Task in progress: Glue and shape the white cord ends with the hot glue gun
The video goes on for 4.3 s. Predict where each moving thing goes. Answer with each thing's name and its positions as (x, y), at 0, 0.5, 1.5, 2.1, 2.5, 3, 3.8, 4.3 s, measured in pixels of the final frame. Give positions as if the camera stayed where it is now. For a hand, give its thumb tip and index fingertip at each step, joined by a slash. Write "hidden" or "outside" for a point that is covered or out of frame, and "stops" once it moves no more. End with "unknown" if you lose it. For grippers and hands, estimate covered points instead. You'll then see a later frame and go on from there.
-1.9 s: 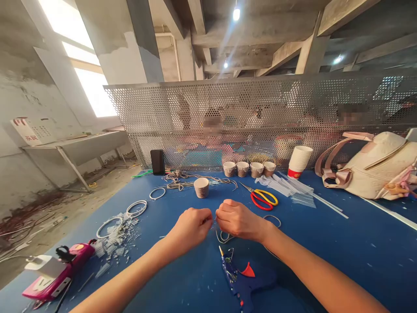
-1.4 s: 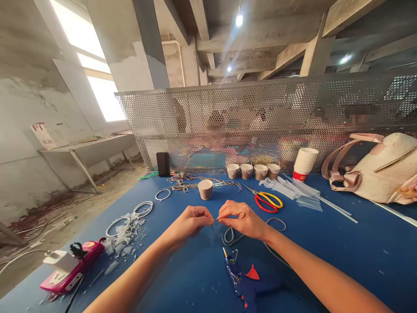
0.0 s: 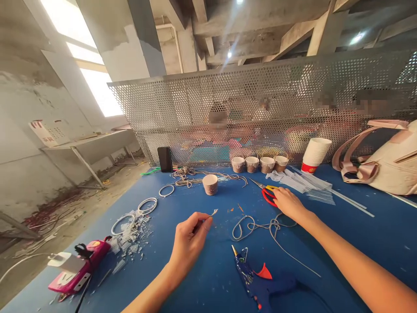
white cord: (251, 225) (250, 226) (182, 210) (229, 238) stops
red and yellow scissors: (268, 193) (272, 190) (206, 220) (207, 219) (207, 216) (203, 222) stops
left hand: (212, 220)/(211, 227) (193, 208)/(189, 216) (182, 212)/(181, 222) (181, 213)/(179, 223) stops
right hand: (276, 199)/(271, 194) (281, 197)/(277, 192) (198, 216)/(209, 221) (195, 221)/(209, 219) (195, 214)/(206, 215) (189, 225)/(199, 220) (188, 225)/(199, 219) (190, 225)/(202, 222)

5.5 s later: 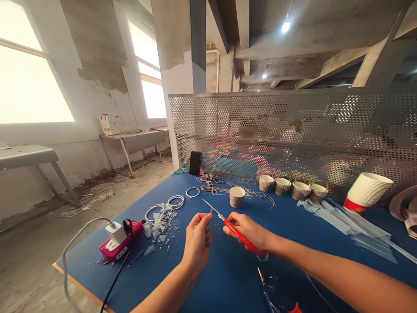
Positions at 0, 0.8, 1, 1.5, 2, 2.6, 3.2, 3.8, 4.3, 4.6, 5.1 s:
white cord: (263, 258) (280, 249) (285, 250) (252, 250) (247, 244) (252, 251) (272, 250) (275, 234) (276, 238) (278, 243) (280, 241)
red and yellow scissors: (236, 231) (303, 233) (319, 235) (331, 242) stops
blue hot glue gun: (272, 296) (272, 296) (272, 296) (272, 296) (272, 296) (272, 296) (272, 296) (272, 296) (272, 296) outside (303, 293)
left hand: (213, 213)/(206, 223) (215, 208)/(207, 213) (218, 206)/(211, 211) (227, 223)/(222, 232) (247, 246)/(240, 259) (250, 252)/(245, 265) (234, 198)/(228, 202) (223, 194)/(219, 198) (230, 194)/(227, 198) (235, 198)/(233, 202) (240, 200)/(235, 203)
right hand: (223, 231)/(228, 231) (300, 233)/(297, 220) (322, 237)/(319, 232) (214, 228)/(215, 213) (187, 236)/(186, 216) (205, 231)/(200, 226) (280, 254)/(273, 239) (303, 221)/(298, 232) (296, 239)/(286, 237) outside/(288, 297) (308, 310)/(286, 279)

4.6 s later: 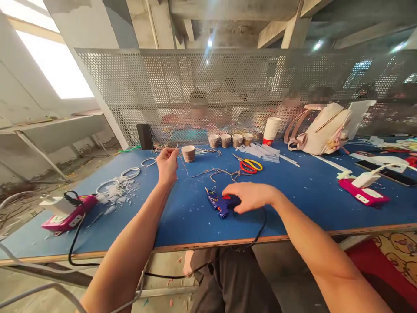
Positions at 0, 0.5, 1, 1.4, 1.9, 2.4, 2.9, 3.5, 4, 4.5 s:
white cord: (214, 171) (213, 168) (212, 167) (215, 166) (211, 166) (211, 170) (216, 172) (221, 165) stops
blue hot glue gun: (223, 203) (222, 186) (224, 182) (225, 181) (226, 176) (236, 167) (238, 174) stops
left hand: (178, 150)/(177, 153) (181, 149)/(178, 153) (190, 153)/(187, 157) (195, 155)/(192, 159) (195, 155)/(190, 160) (207, 162)/(203, 169) (211, 167)/(206, 171) (212, 169)/(204, 174) (214, 171)/(208, 173) (214, 172)/(205, 175)
right hand: (235, 210)/(222, 199) (229, 197)/(219, 189) (225, 188)/(221, 186) (224, 187)/(221, 186) (223, 185)/(225, 187) (227, 176)/(231, 181) (230, 182)/(236, 186) stops

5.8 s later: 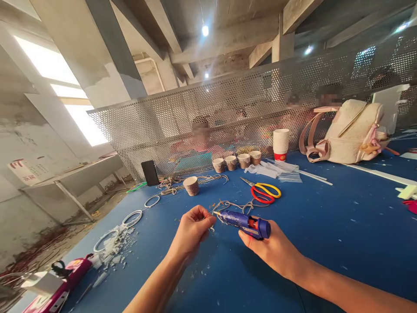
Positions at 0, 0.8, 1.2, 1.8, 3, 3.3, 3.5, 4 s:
white cord: (228, 203) (227, 203) (227, 203) (228, 203) (227, 203) (219, 207) (225, 205) (218, 206)
blue hot glue gun: (248, 223) (248, 221) (247, 221) (247, 223) (245, 224) (247, 218) (242, 249) (240, 256)
left hand: (219, 217)/(208, 221) (218, 218)/(208, 221) (218, 217)/(207, 222) (219, 218)/(207, 222) (220, 218)/(207, 222) (209, 210)/(198, 215) (205, 207)/(194, 211) (219, 215)/(207, 221)
right hand: (241, 232)/(252, 241) (241, 231)/(252, 241) (241, 232)/(252, 240) (241, 233)/(253, 241) (241, 235)/(250, 242) (244, 232)/(247, 233) (262, 260)/(244, 246) (215, 212)/(212, 215)

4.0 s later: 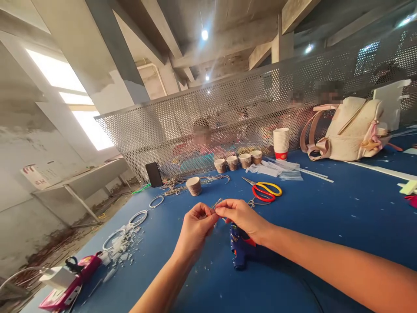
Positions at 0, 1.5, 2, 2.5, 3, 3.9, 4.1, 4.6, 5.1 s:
white cord: (219, 203) (226, 221) (193, 211) (179, 239) (217, 217) (216, 226) (214, 228) (212, 231) (218, 229)
left hand: (220, 212)/(209, 218) (217, 213)/(211, 220) (187, 217)/(187, 225) (173, 243)/(170, 252) (159, 243)/(161, 251) (157, 253)/(158, 262) (158, 261)/(158, 272) (165, 275)/(170, 281) (175, 271)/(177, 275)
right hand: (216, 210)/(214, 213) (219, 209)/(219, 208) (194, 218)/(190, 223) (177, 235)/(176, 237) (171, 242)/(164, 247) (169, 251)/(165, 258) (160, 259)/(164, 258) (158, 275)/(164, 265) (166, 260)/(173, 265)

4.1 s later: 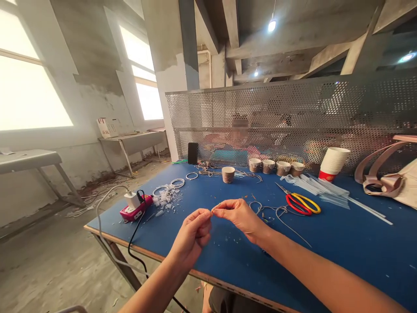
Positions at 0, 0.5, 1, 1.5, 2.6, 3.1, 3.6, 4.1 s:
left hand: (212, 212)/(206, 221) (214, 224)/(213, 230) (220, 225)/(217, 230) (219, 228)/(220, 236) (226, 225)/(224, 230) (223, 223)/(223, 229) (225, 226)/(225, 230) (224, 225)/(221, 231)
right hand: (211, 212)/(211, 214) (214, 220)/(213, 218) (218, 214)/(218, 221) (220, 211)/(221, 217) (223, 216)/(217, 220) (226, 229)/(223, 236) (229, 229)/(227, 236) (229, 229)/(227, 234)

